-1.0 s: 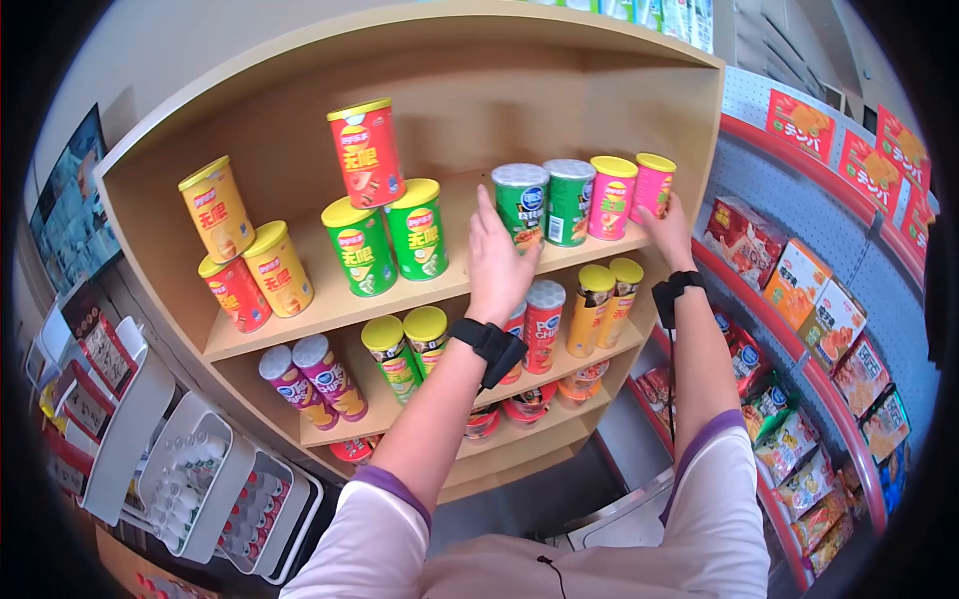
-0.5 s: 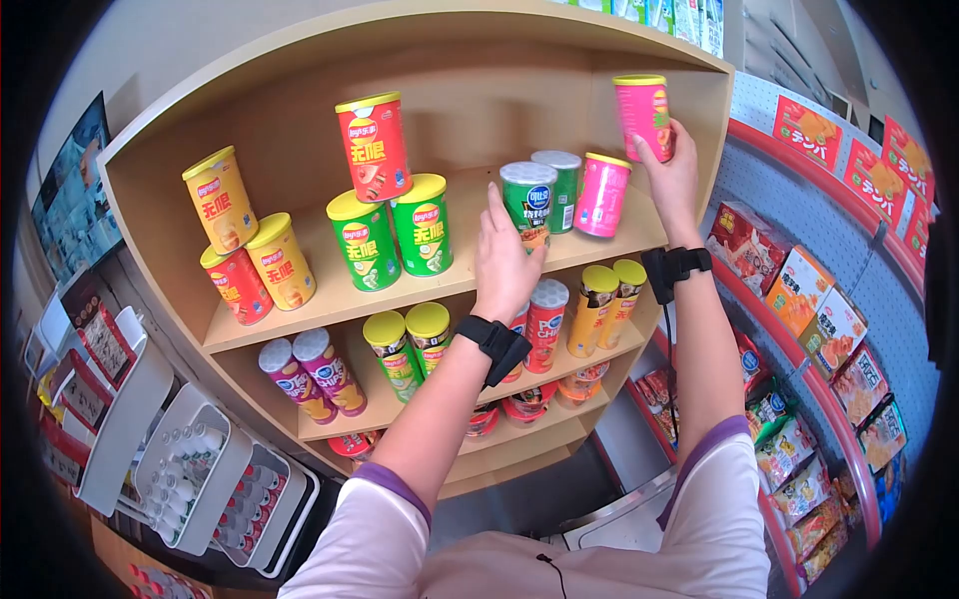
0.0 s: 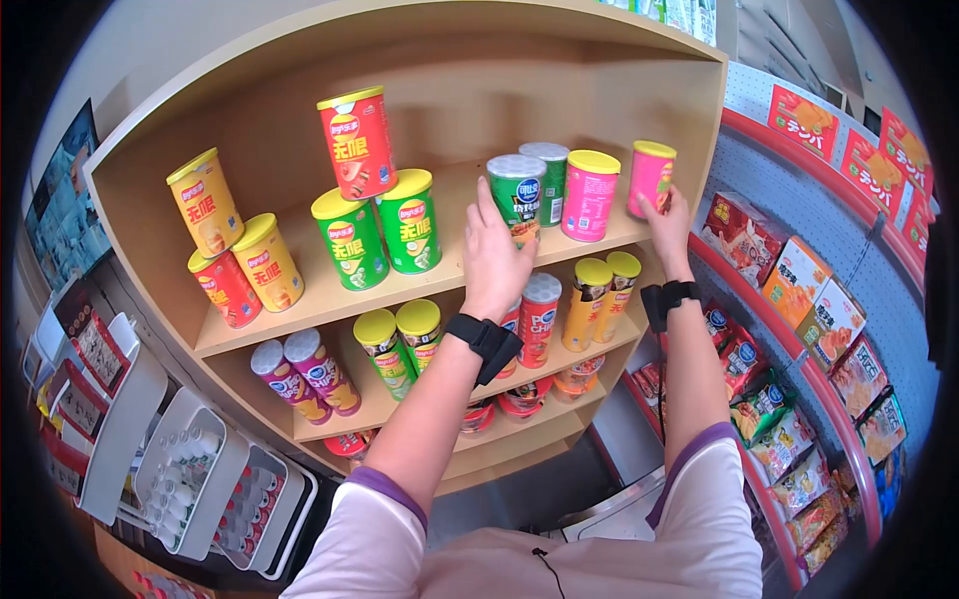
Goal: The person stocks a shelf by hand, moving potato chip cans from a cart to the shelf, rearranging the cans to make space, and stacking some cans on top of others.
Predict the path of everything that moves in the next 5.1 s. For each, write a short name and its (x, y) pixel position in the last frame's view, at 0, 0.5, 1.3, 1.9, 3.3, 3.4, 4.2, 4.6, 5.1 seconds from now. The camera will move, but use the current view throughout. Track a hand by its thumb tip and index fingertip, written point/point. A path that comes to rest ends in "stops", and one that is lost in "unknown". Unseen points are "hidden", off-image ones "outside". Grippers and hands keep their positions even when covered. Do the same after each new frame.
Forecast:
green chip can with silver lid: (548, 183) (548, 183) (548, 183) (548, 183) (548, 183) (548, 183) (558, 188) (561, 195) (574, 195)
pink chip can with yellow lid: (589, 196) (589, 196) (613, 191) stops
right hand: (640, 194)/(658, 183) (589, 221)/(633, 192) (589, 214)/(644, 184) (595, 211)/(641, 188) (587, 211)/(616, 188) (553, 208)/(588, 177) (538, 214)/(595, 170) (548, 232)/(596, 187) (552, 230)/(598, 193)

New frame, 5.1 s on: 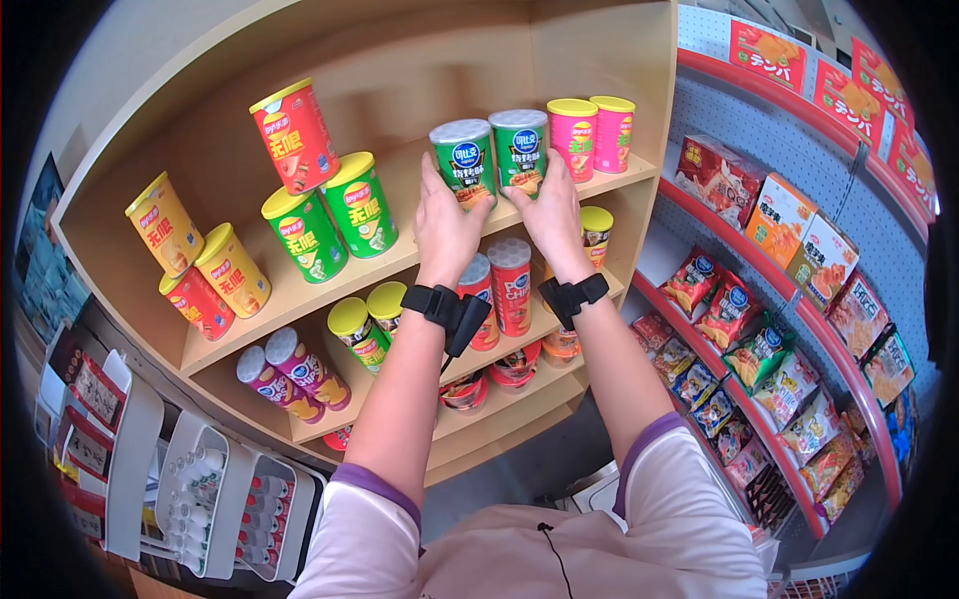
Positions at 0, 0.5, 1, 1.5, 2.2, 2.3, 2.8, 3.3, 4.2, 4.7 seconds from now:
left hand: (487, 200)/(425, 156) (497, 205)/(444, 154) (496, 205)/(442, 156) (495, 206)/(441, 158) (497, 204)/(441, 157) (496, 205)/(440, 159) (498, 203)/(440, 155) (489, 237)/(450, 186) (425, 524)/(427, 517) (471, 498)/(475, 493)

